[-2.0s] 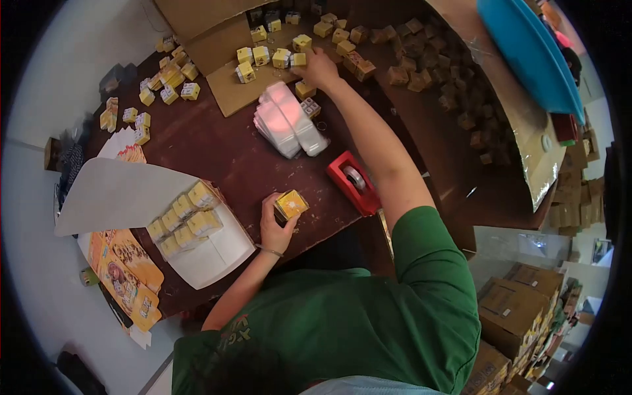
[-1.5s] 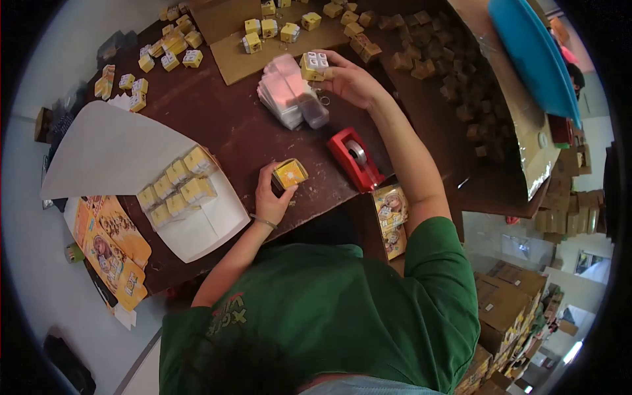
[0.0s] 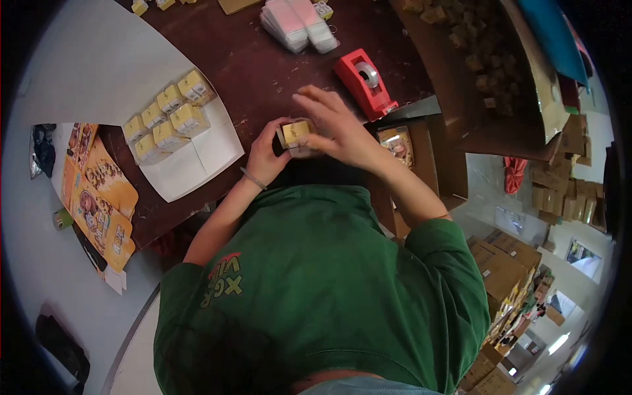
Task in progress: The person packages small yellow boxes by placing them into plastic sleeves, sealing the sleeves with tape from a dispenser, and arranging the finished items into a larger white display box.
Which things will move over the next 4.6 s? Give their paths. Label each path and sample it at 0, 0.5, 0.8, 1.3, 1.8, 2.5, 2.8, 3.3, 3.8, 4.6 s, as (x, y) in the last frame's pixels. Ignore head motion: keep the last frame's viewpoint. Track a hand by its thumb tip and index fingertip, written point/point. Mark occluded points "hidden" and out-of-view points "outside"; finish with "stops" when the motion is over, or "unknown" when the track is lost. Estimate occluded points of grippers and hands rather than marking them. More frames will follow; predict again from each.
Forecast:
clear plastic sleeve with yellow box: (295, 138) (297, 132) (297, 131) (296, 132) (295, 136) (316, 119) (338, 115) (361, 119) (348, 114) (332, 122)
yellow and white tile cube: (295, 133) (296, 130) (297, 129) (295, 131) (294, 135) (315, 117) (337, 114) (360, 117) (347, 113) (323, 118)
left hand: (295, 147)/(288, 119) (296, 126)/(298, 104) (293, 129)/(297, 112) (294, 142)/(291, 106) (300, 147)/(291, 118) (310, 119)/(301, 87) (344, 121)/(348, 95) (367, 125)/(374, 111) (354, 117)/(359, 102) (309, 98)/(329, 94)
right hand: (302, 136)/(299, 102) (317, 121)/(312, 108) (299, 130)/(294, 113) (297, 125)/(297, 117) (297, 128)/(290, 116) (314, 137)/(304, 99) (396, 100)/(396, 98) (397, 116)/(395, 116) (379, 130)/(376, 131) (339, 128)/(345, 107)

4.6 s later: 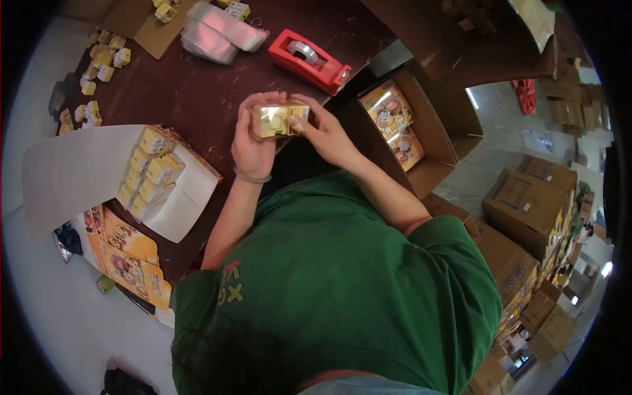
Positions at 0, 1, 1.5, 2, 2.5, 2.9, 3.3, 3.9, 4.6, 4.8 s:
clear plastic sleeve with yellow box: (279, 120) (313, 94) (305, 96) (298, 98) (223, 146) (160, 157) (170, 156) stops
yellow and white tile cube: (269, 120) hidden hidden hidden (233, 140) (156, 154) (166, 154) stops
clear plastic sleeve: hidden hidden hidden hidden hidden hidden (188, 38) (231, 21) (239, 155) (237, 158)
left hand: (244, 109)/(263, 94) (324, 95)/(326, 76) (313, 90)/(314, 73) (299, 93)/(302, 78) (197, 169)/(215, 156) (215, 196)/(211, 192) (210, 192)/(205, 184) (242, 150)/(237, 137) (235, 169)/(252, 134) (235, 175)/(250, 142)
right hand: (288, 123)/(292, 96) (351, 81)/(351, 85) (358, 101)/(354, 102) (309, 111)/(309, 114) (243, 162)/(221, 119) (169, 155)/(146, 143) (182, 53)/(195, 18) (220, 10)/(234, 4) (240, 136)/(235, 132) (255, 175)/(244, 165)

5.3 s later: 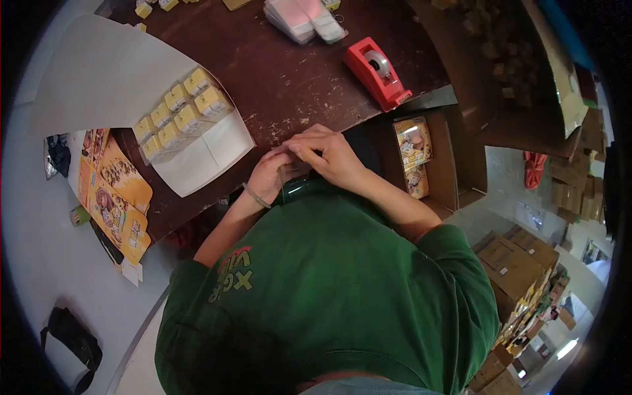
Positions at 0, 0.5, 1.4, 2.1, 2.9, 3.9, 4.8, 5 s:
clear plastic sleeve: (295, 170) (299, 171) (300, 171) (320, 90) (303, 106) (300, 159) (282, 113) (274, 110)
small yellow printed box: hidden hidden hidden outside (417, 1) (323, 105) (317, 98) (293, 105)
left hand: (290, 152)/(303, 144) (290, 174)/(301, 147) (302, 173)/(299, 134) (304, 93)/(295, 62) (294, 86)/(307, 91) (275, 90)/(335, 105) (236, 98)/(257, 81) (223, 106)/(240, 83)
right hand: (296, 149)/(290, 146) (305, 163)/(296, 153) (305, 167)/(296, 155) (326, 116)/(334, 49) (409, 13)/outside (344, 100)/(302, 70) (326, 119)/(326, 69) (304, 132)/(312, 82)

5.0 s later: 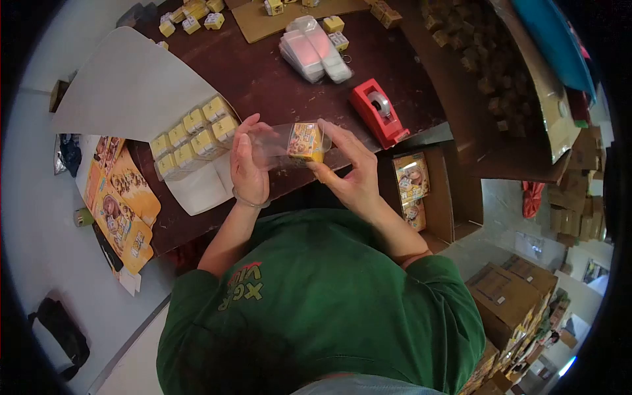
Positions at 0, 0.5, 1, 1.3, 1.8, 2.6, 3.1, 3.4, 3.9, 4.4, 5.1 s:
clear plastic sleeve: (286, 144) (290, 151) (291, 156) (299, 148) (308, 135) (311, 155) (309, 160) (312, 163) (310, 160) (310, 159) (310, 165)
small yellow printed box: (306, 142) (306, 147) (290, 152) (279, 143) (305, 128) (309, 152) (308, 160) hidden hidden hidden hidden
yellow and white tile cube: outside outside outside outside outside (325, 124) (322, 122) (309, 156) (311, 158) (310, 158) (310, 164)
left hand: (241, 136)/(257, 116) (249, 144)/(258, 123) (254, 143)/(272, 128) (264, 133)/(285, 118) (311, 151)/(298, 126) (311, 166)/(299, 141) (309, 172)/(298, 147) (309, 174)/(300, 148) (305, 153)/(307, 135) (308, 153)/(312, 143) (313, 178)/(306, 149)
right hand: (312, 165)/(321, 122) (312, 169)/(318, 137) (313, 180)/(307, 157) (303, 175)/(292, 153) (323, 4)/outside (324, 135)/(326, 116) (314, 129)/(317, 107) (304, 169)/(300, 138) (314, 148)/(308, 140) (310, 159)/(307, 149) (307, 158)/(303, 150)

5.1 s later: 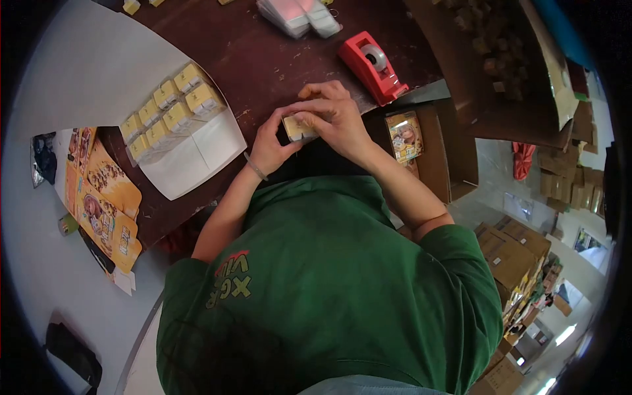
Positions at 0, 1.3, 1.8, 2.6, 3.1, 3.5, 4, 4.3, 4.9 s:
clear plastic sleeve: (301, 126) (305, 112) (346, 90) (372, 99) (360, 98) (353, 97) (360, 99) (339, 96) (373, 98)
small yellow printed box: hidden hidden hidden hidden hidden hidden (371, 100) (339, 96) (374, 98)
yellow and white tile cube: (299, 126) (305, 110) (354, 88) (383, 96) (370, 95) (360, 96) (355, 97) hidden hidden
left hand: (304, 142)/(295, 110) (314, 125)/(294, 96) (347, 100)/(349, 61) (374, 109)/(381, 87) (365, 99)/(369, 76) (353, 89)/(359, 77) (296, 67)/(314, 60) (343, 91)/(347, 71) (376, 96)/(385, 83)
right hand: (298, 118)/(293, 110) (294, 130)/(315, 91) (367, 106)/(375, 71) (412, 93)/(409, 94) (395, 107)/(390, 109) (363, 106)/(358, 111) (357, 118)/(378, 79) (402, 85)/(408, 77) (413, 94)/(411, 96)

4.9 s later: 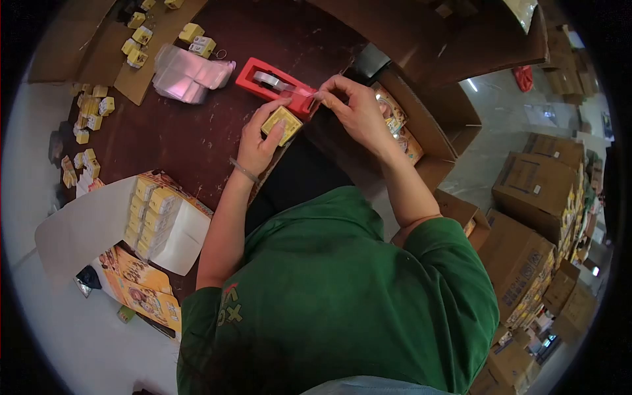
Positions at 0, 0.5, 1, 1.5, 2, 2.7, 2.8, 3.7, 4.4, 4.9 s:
clear plastic sleeve: (281, 125) (282, 126) (279, 129) (256, 173) (161, 262) (165, 255) stops
small yellow printed box: (281, 125) (282, 126) (279, 129) (268, 179) hidden hidden hidden hidden hidden hidden
yellow and white tile cube: hidden hidden hidden (246, 167) (159, 263) stops
clear plastic sleeve: hidden hidden hidden (202, 69) (202, 69) (227, 55) (236, 44) (219, 66) (158, 129) (224, 191)
left hand: (282, 123)/(286, 103) (282, 122)/(286, 101) (276, 122)/(281, 103) (231, 158)/(246, 147) (152, 274)/(153, 252) (147, 278)/(135, 279) (131, 292)/(123, 293) (224, 205)/(220, 191) (169, 200)/(159, 163) (211, 217)/(220, 177)
right hand: (318, 97)/(320, 97) (323, 110)/(321, 114) (297, 137)/(296, 142) (278, 190)/(253, 180) (174, 264)/(154, 261) (194, 58)/(214, 32) (200, 31)/(209, 6) (186, 67)/(202, 49) (145, 116)/(157, 119) (204, 191)/(202, 188)

